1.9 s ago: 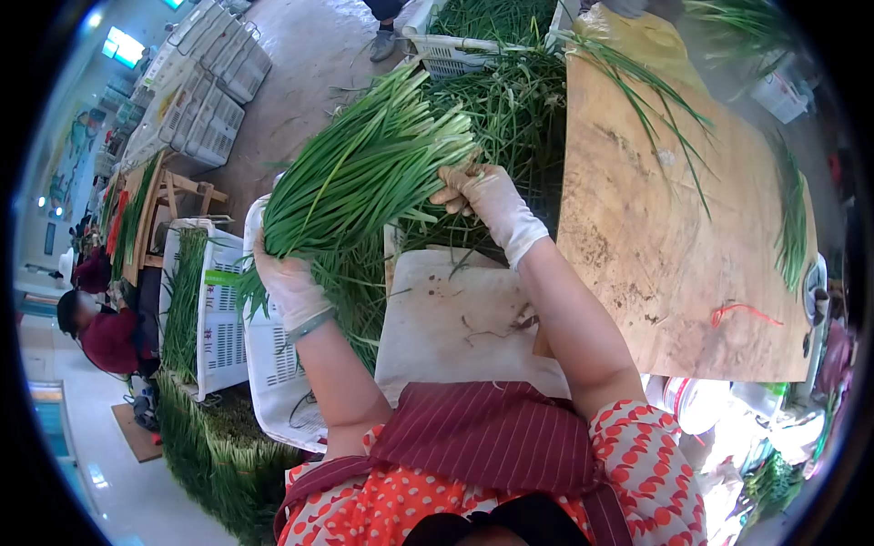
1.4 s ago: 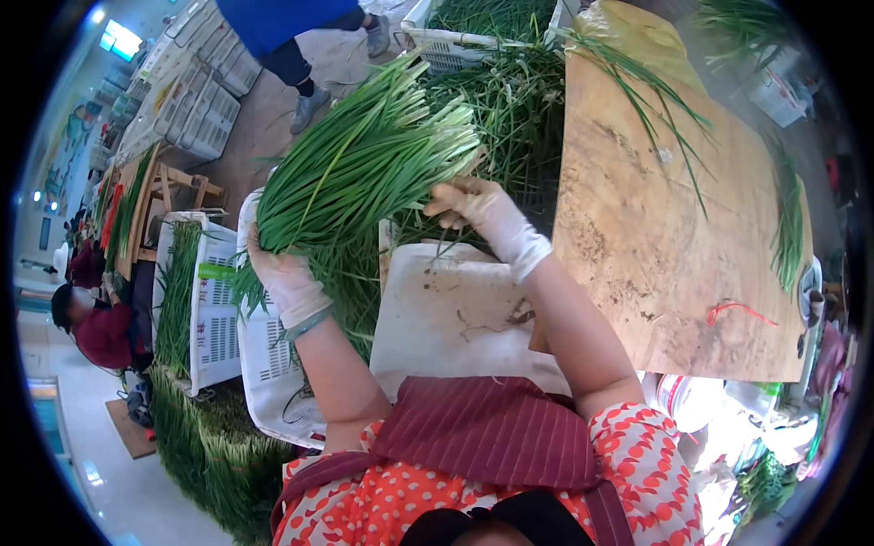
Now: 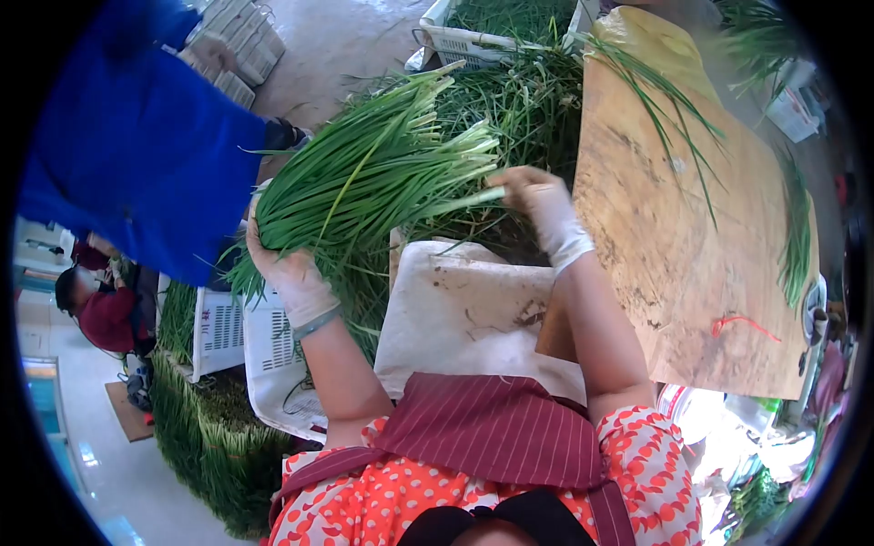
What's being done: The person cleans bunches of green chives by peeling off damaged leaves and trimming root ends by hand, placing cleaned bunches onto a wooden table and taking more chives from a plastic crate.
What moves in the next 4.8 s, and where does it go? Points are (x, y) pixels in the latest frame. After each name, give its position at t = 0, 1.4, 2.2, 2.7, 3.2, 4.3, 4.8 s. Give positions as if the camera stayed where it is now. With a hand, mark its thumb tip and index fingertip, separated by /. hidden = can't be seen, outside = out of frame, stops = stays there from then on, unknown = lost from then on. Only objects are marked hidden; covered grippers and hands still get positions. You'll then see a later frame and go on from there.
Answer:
bunch of green chives: (362, 171) (338, 208) (341, 209) (349, 213) (338, 211) (341, 202) (344, 204)
left hand: (248, 228)/(258, 203) (236, 239)/(238, 222) (236, 250)/(237, 238) (244, 245)/(245, 235) (237, 250)/(238, 236) (235, 251)/(236, 238) (246, 246)/(242, 233)
right hand: (508, 177)/(496, 182) (399, 168)/(400, 147) (533, 150)/(548, 119) (438, 166)/(430, 173) (579, 121)/(570, 114) (517, 191)/(519, 185) (447, 191)/(440, 181)

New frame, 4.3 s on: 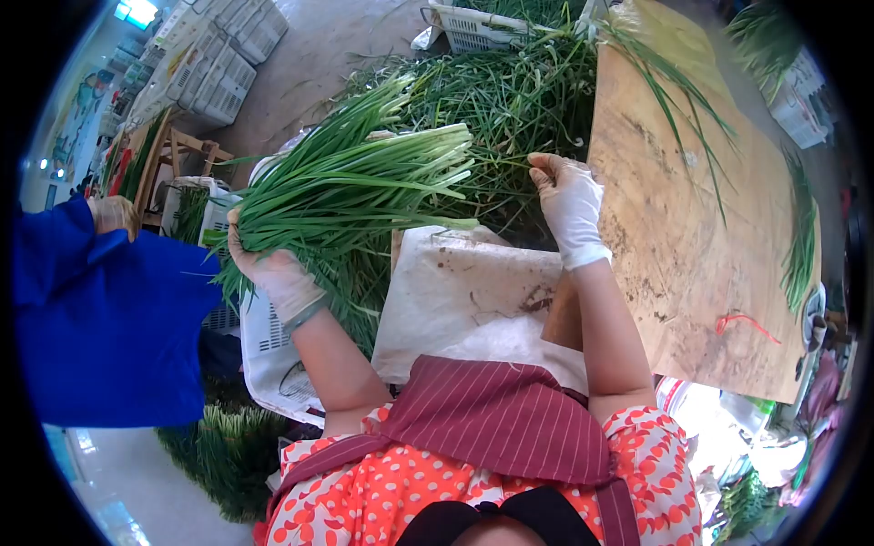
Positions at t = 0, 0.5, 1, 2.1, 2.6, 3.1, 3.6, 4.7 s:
bunch of green chives: (344, 177) (348, 180) (357, 177) (330, 207) (300, 218) (301, 225) (302, 216) (305, 230)
left hand: (231, 229)/(233, 215) (243, 223)/(239, 210) (249, 216)/(245, 203) (214, 245)/(212, 222) (208, 250)/(210, 233) (204, 246)/(206, 234) (209, 235)/(210, 227) (219, 236)/(205, 232)
right hand: (530, 173)/(532, 167) (461, 168)/(453, 156) (488, 209)/(488, 176) (444, 298)/(440, 283) (740, 142)/(725, 122) (426, 205)/(418, 179) (481, 173)/(484, 168) (411, 153)/(406, 150)

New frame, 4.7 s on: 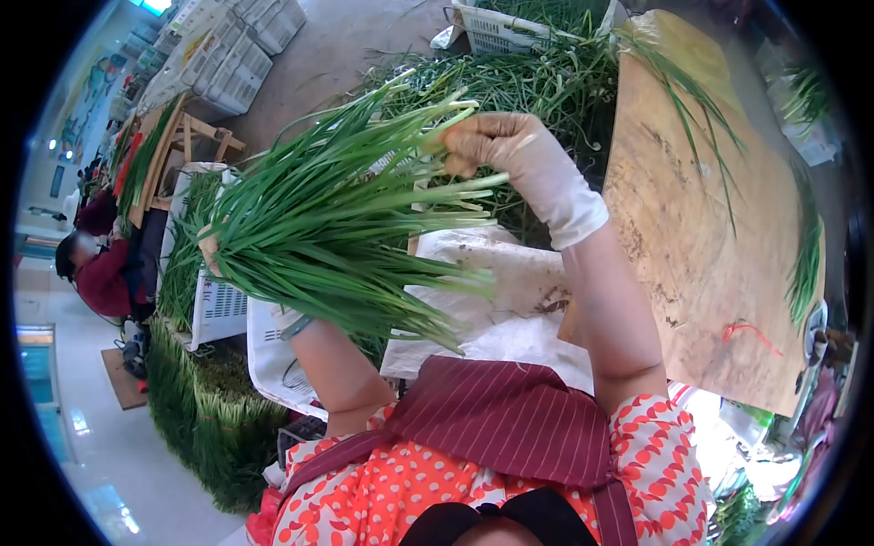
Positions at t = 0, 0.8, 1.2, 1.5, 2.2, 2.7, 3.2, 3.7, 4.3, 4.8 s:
bunch of green chives: (325, 218) (298, 238) (303, 230) (295, 235) (295, 238) (316, 239) (320, 229) (420, 181) (452, 213) (479, 186)
left hand: (236, 218)/(221, 214) (204, 244)/(201, 228) (203, 247)/(202, 231) (204, 252)/(203, 236) (235, 245)/(223, 241) (239, 237)/(223, 236) (233, 222)/(212, 226) (218, 161)/(209, 157) (190, 183)/(202, 179) (204, 115)/(217, 120)
right hand: (450, 144)/(442, 141) (432, 184)/(426, 171) (415, 154)/(397, 165) (525, 109)/(538, 82) (598, 188)/(621, 146) (601, 224)/(655, 209) (660, 158)/(689, 154) (659, 211)/(643, 195) (729, 315)/(645, 225) (728, 301)/(686, 229)

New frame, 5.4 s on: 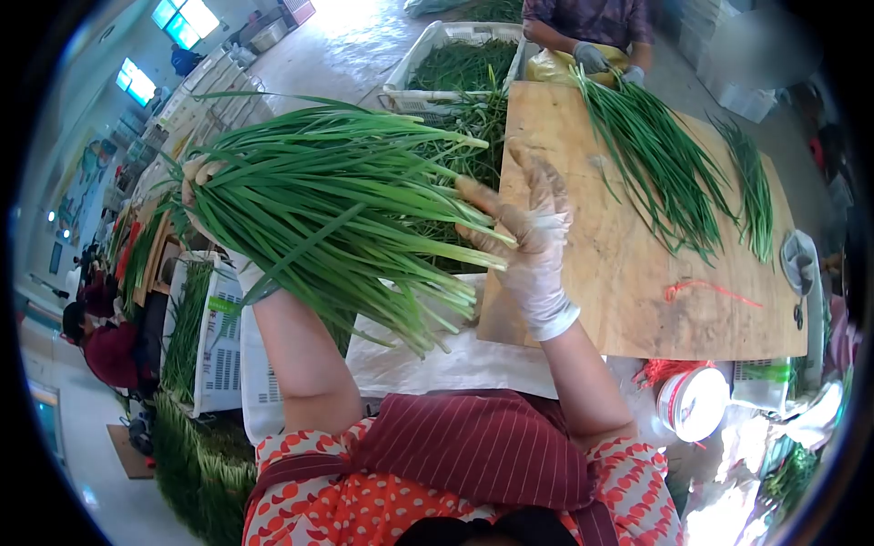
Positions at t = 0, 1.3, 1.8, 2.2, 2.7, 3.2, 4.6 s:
bunch of green chives: (332, 205) (287, 226) (274, 236) (417, 135) (525, 215) (536, 211) (563, 232)
left hand: (182, 204)/(189, 210) (155, 237)/(159, 245) (160, 241)/(162, 242) (269, 72)/(284, 60) (459, 175)/(465, 171) (482, 138)/(491, 137) (540, 235)/(534, 218)
right hand: (467, 227)/(473, 189) (483, 178)/(481, 179) (483, 204)/(482, 189) (637, 233)/(634, 219) (664, 194)/(659, 187) (577, 232)/(585, 204) (598, 264)/(629, 234)

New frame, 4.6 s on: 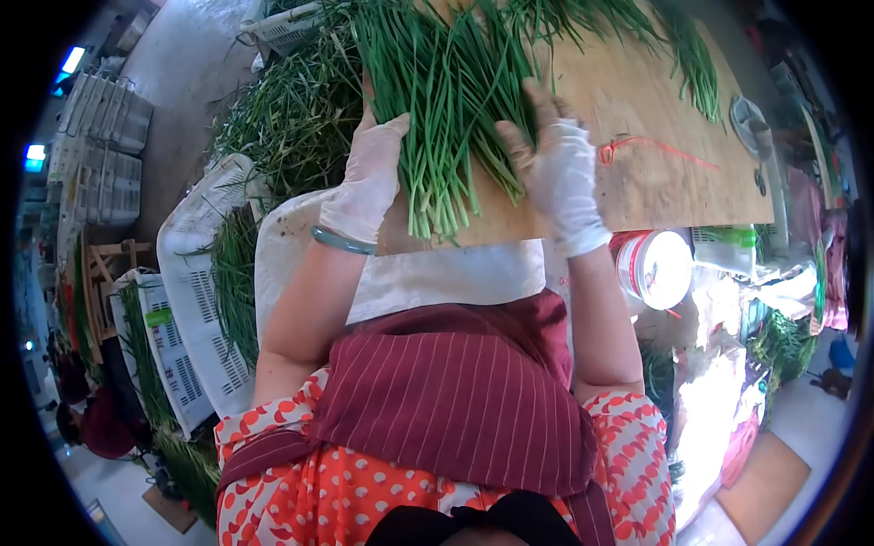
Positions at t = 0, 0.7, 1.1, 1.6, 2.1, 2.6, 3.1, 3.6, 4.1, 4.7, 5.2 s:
bunch of green chives: (440, 102) (451, 107) (443, 110) (441, 109) (449, 96) (457, 107) (447, 100) (408, 103) (381, 103) outside outside
left hand: (411, 113)/(402, 96) (403, 108)/(400, 94) (405, 140)/(389, 98) (371, 138)/(384, 125) (412, 132)/(409, 117) (408, 142)/(411, 120) (423, 136)/(346, 107) (389, 128)/(365, 107) (385, 119)/(390, 119) (410, 16)/outside (437, 17)/outside
right hand: (496, 130)/(532, 86) (481, 164)/(482, 144) (491, 112)/(502, 107) (436, 232)/(425, 191) (455, 224)/(453, 205) (455, 269)/(462, 264) (543, 59)/(564, 52) (444, 114)/(456, 104) (382, 141)/(433, 97) (351, 57)/outside (396, 73)/(426, 17)

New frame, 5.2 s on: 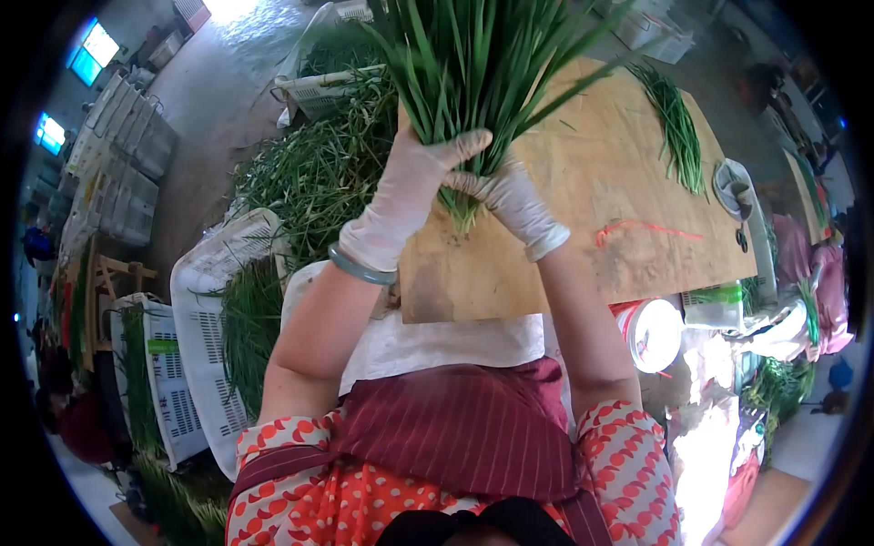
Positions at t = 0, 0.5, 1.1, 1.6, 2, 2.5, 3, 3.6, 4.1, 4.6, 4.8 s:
bunch of green chives: (468, 96) (535, 185) (375, 155) (424, 117) (491, 103) (315, 123) (213, 181) (191, 233) (174, 250) (186, 259) (176, 255)
left hand: (486, 140)/(461, 100) (544, 198)/(552, 204) (385, 143)/(397, 146) (439, 106)/(415, 76) (501, 176)/(447, 93) (326, 106)/(325, 95) (205, 172)/(207, 160) (176, 225)/(175, 207) (164, 248)/(155, 226) (165, 259)/(160, 225) (170, 256)/(162, 226)
right hand: (446, 176)/(467, 127) (509, 279)/(536, 225) (374, 191)/(383, 160) (412, 205)/(429, 141) (442, 197)/(442, 168) (436, 203)/(497, 129) (359, 168)/(353, 173) (386, 132)/(384, 126) (261, 235)/(271, 237) (324, 210)/(319, 195) (308, 228)/(308, 138)

